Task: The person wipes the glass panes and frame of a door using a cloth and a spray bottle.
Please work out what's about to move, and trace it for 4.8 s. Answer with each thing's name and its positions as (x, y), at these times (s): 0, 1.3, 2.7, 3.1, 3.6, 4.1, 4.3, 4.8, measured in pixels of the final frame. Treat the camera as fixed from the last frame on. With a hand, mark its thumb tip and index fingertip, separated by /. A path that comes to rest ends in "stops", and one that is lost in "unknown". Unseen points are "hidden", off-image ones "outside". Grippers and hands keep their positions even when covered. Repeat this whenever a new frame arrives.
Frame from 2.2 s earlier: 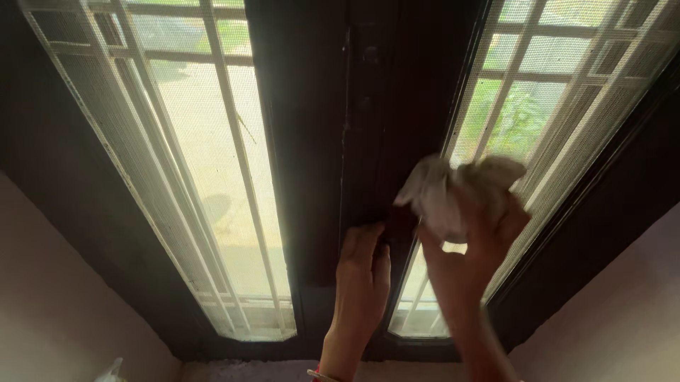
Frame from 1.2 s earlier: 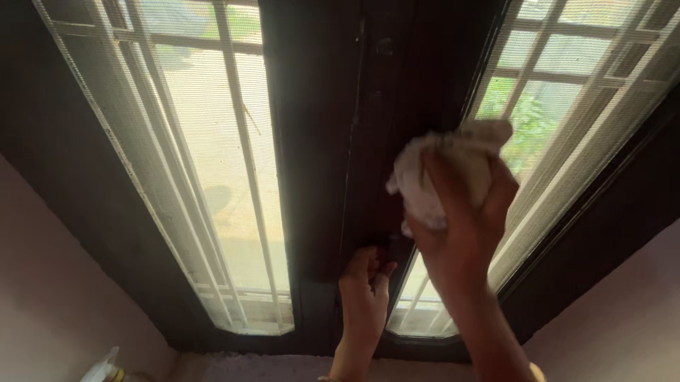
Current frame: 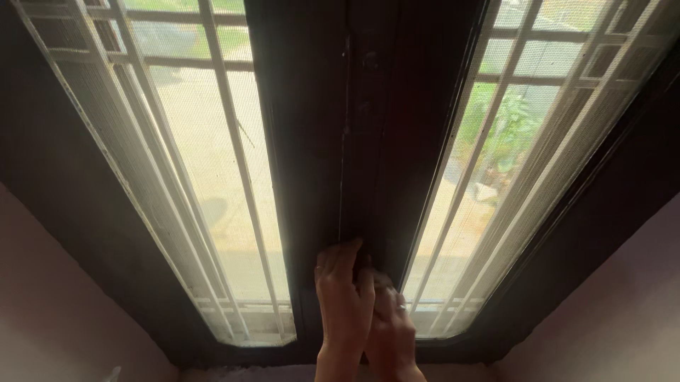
white cloth: (382, 284) (399, 278) (420, 303) (443, 236) (410, 220) (467, 77) (440, 160) (433, 168)
left hand: (360, 263)/(358, 242) (396, 256)/(386, 235) (390, 260)/(391, 245) (390, 261)/(392, 257) (385, 272)/(388, 268) (388, 271)/(390, 257) (386, 272)/(387, 251) (382, 273)/(382, 254)
right hand: (360, 306)/(369, 287) (365, 307)/(373, 284) (399, 304)/(418, 278) (415, 248)/(447, 218) (388, 240)/(396, 205) (426, 109)/(457, 57) (408, 187)/(431, 142) (402, 189)/(418, 145)

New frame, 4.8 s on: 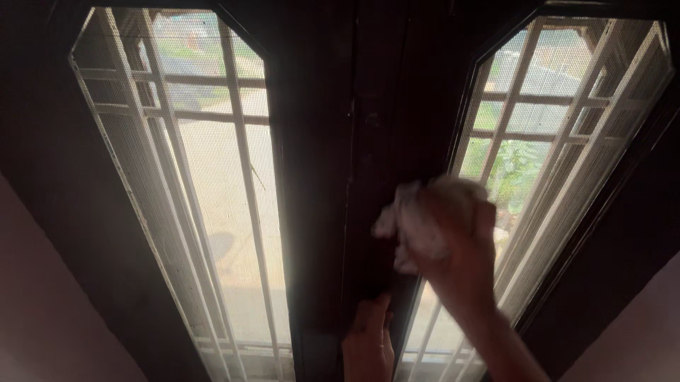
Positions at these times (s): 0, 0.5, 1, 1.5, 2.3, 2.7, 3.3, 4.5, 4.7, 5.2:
white cloth: (429, 215) (411, 243) (311, 165) (279, 203) (276, 237) (274, 193) (312, 289) (333, 242) (322, 261) (325, 233)
left hand: (387, 317)/(387, 297) (387, 319)/(381, 300) (368, 318)/(372, 313) (279, 295)/(250, 250) (277, 291)/(251, 252) (261, 280)/(245, 247) (272, 282)/(262, 254) (290, 288)/(270, 256) (296, 292)/(270, 258) (283, 281)/(265, 258)
right hand: (401, 234)/(414, 195) (376, 254)/(398, 220) (293, 212)/(288, 158) (265, 244)/(254, 199) (259, 253)/(258, 221) (252, 215)/(260, 177) (281, 331)/(276, 296) (317, 256)/(323, 223) (304, 279)/(313, 241) (310, 245)/(314, 213)

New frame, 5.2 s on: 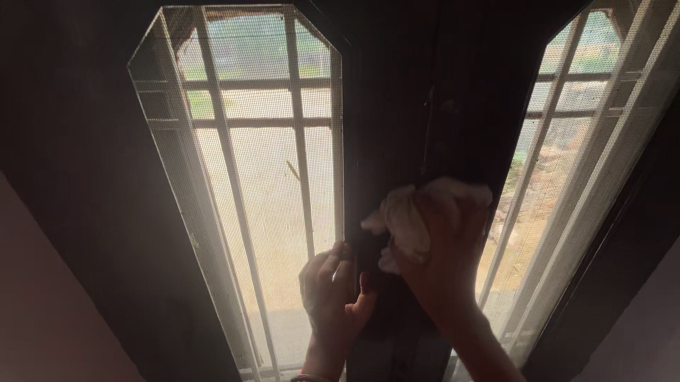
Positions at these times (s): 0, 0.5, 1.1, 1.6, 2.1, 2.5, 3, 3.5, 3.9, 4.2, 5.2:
white cloth: (423, 216) (435, 249) (505, 164) (571, 72) (609, 9) (559, 51) (581, 28) outside outside outside outside
left hand: (366, 272)/(349, 248) (404, 200)/(382, 161) (449, 178)/(451, 118) (470, 156)/(489, 107) (465, 161)/(492, 103) (470, 162)/(492, 108) (471, 158)/(494, 102) (474, 155)/(494, 105) (476, 156)/(496, 106) (586, 69)/outside (611, 76)/outside
right hand: (400, 232)/(417, 196) (411, 277)/(422, 230) (470, 180)/(505, 139) (521, 98)/(558, 59) (550, 41)/outside (527, 90)/(564, 45) (531, 67)/(584, 10) outside outside outside outside

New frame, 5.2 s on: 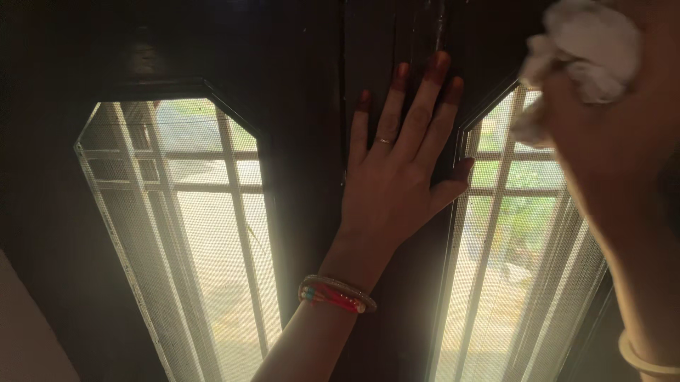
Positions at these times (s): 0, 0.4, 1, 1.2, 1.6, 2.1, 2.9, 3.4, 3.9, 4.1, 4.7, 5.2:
white cloth: (582, 58) (519, 81) (499, 77) (504, 80) (493, 75) (504, 101) (546, 93) (549, 87) (513, 110) (556, 62) (473, 186) (458, 113)
left hand: (470, 174)/(457, 81) (465, 179)/(458, 94) (460, 180)/(449, 93) (464, 173)/(448, 91) (479, 173)/(432, 79) (497, 127)/(477, 28) (533, 86)/(591, 37) (545, 79)/(604, 34) (515, 105)/(552, 63) (585, 43)/outside (488, 172)/(503, 155) (469, 120)/(501, 74)
right hand: (533, 78)/(550, 41) (507, 112)/(527, 73) (480, 107)/(508, 63) (469, 119)/(491, 72) (469, 119)/(485, 61) (509, 133)/(588, 7) (586, 127)/(612, 53) (629, 117)/(625, 60) (621, 106)/(615, 43) (623, 98)/(624, 43) (631, 102)/(620, 48) (623, 106)/(618, 51)

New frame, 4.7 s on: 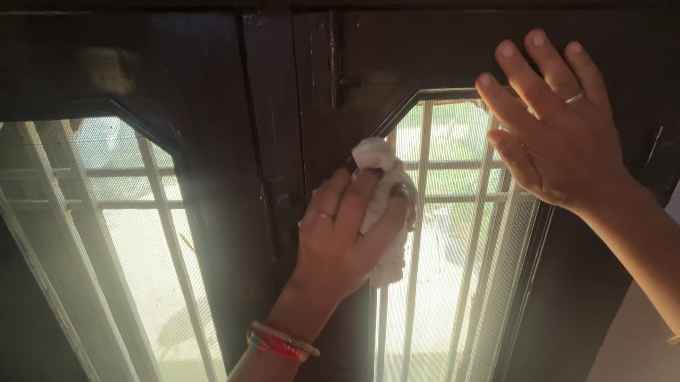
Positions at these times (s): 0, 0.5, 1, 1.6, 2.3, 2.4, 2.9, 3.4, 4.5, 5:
white cloth: (377, 207) (355, 146) (313, 152) (348, 216) (422, 184) (413, 124) (422, 209) (418, 151) (457, 198) (458, 169)
left hand: (390, 193)/(397, 179) (368, 150)/(382, 114) (319, 157)/(314, 131) (368, 209)/(372, 186) (453, 189)/(473, 165) (439, 144)/(462, 115) (453, 211)/(465, 196) (437, 163)/(454, 144) (496, 216)/(507, 201) (461, 182)/(481, 147)
right hand: (492, 130)/(482, 85) (488, 132)/(481, 88) (487, 134)/(482, 92) (495, 131)/(489, 90) (505, 116)/(488, 86) (507, 118)/(488, 89) (508, 122)/(486, 88) (510, 122)/(489, 87) (525, 120)/(495, 91) (521, 109)/(497, 81)

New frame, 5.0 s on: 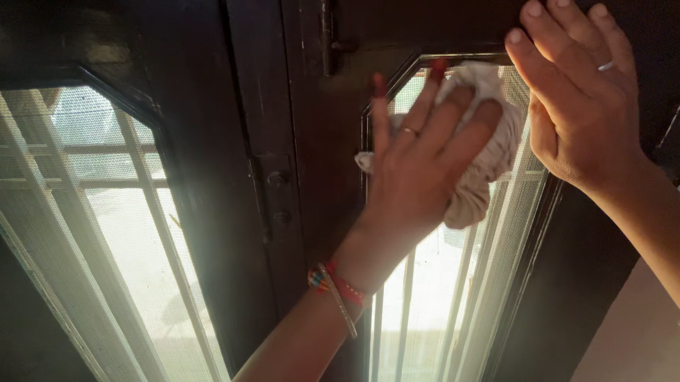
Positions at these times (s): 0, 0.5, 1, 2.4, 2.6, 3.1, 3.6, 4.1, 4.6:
white cloth: (465, 138) (474, 103) (476, 102) (432, 206) (441, 92) (472, 207) (505, 147) (545, 81) (523, 195)
left hand: (467, 152)/(491, 114) (499, 122)/(534, 93) (532, 206)/(546, 96) (440, 227)/(463, 216) (446, 158)/(484, 121) (489, 221)/(505, 215) (546, 164)/(565, 142) (567, 103)/(600, 64) (558, 212)/(573, 210)
right hand: (537, 73)/(514, 40) (536, 76)/(517, 33) (544, 79)/(523, 32) (540, 71)/(521, 34) (547, 67)/(524, 33) (562, 69)/(539, 34) (589, 65)/(573, 25) (653, 63)/(625, 19) (634, 67)/(601, 45)

